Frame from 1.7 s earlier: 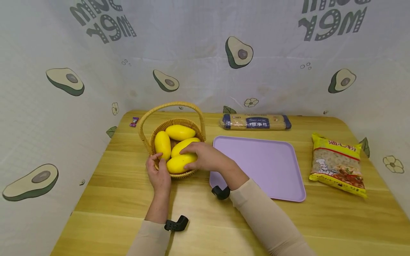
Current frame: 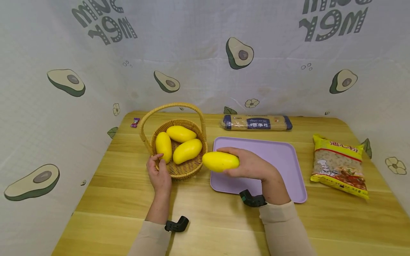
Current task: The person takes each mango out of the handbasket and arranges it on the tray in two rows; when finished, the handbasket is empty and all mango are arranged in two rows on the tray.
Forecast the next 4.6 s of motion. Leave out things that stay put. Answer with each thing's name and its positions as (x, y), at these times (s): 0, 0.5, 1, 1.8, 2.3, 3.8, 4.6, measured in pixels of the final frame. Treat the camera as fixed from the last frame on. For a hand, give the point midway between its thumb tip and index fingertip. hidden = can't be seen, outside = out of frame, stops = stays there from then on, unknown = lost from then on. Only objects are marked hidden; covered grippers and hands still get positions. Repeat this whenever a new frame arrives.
yellow mango: (220, 161) (231, 145) (229, 133) (226, 136) (221, 140) stops
right hand: (226, 163) (239, 142) (238, 131) (232, 136) (228, 139) (230, 138) (216, 136)

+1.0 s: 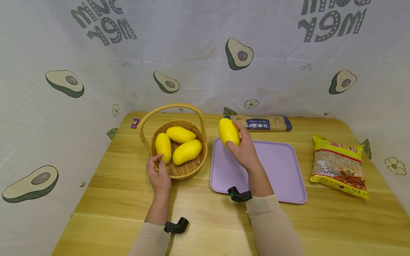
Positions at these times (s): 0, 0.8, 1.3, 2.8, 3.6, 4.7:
yellow mango: (229, 134) (225, 137) (221, 141) stops
right hand: (237, 131) (232, 137) (227, 139) (229, 139) (216, 137) (182, 149)

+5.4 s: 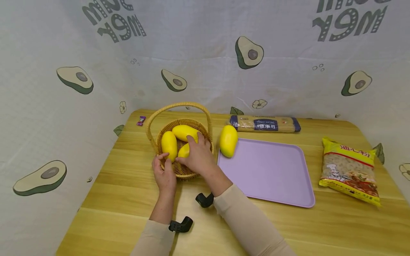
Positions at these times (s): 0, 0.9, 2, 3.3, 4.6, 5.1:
yellow mango with a green tip: (188, 151) (186, 150) (187, 144) (198, 159) (247, 149) (259, 146)
right hand: (189, 148) (187, 151) (189, 143) (199, 164) (252, 139) (265, 136)

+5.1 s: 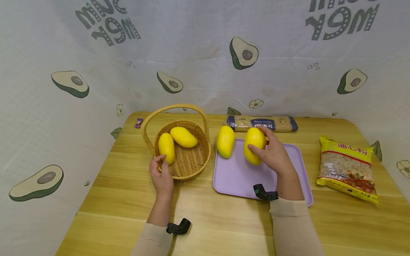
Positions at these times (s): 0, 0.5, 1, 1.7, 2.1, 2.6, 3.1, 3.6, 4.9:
yellow mango with a green tip: (255, 146) (265, 148) (270, 150) (271, 150) stops
right hand: (262, 136) (273, 138) (281, 140) (283, 140) (284, 141) (285, 141) (270, 135) (207, 156) (168, 137)

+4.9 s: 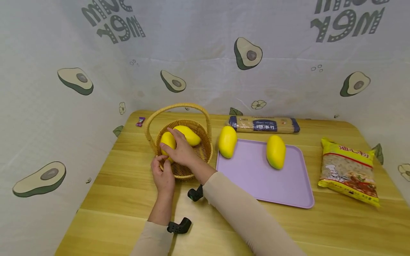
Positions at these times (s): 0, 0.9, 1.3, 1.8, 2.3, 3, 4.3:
yellow mango: (167, 146) (167, 146) (167, 147) (168, 146) (172, 138) (179, 144) (219, 161)
right hand: (170, 136) (170, 138) (171, 140) (172, 139) (179, 130) (188, 134) (220, 155)

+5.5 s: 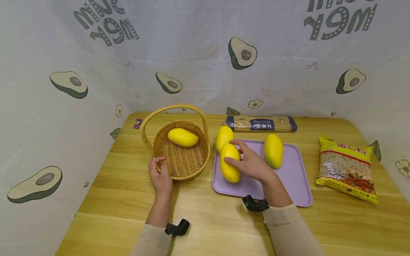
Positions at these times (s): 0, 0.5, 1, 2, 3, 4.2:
yellow mango: (230, 163) (225, 170) (223, 173) stops
right hand: (235, 151) (231, 158) (229, 161) (228, 162) (211, 161) (178, 130)

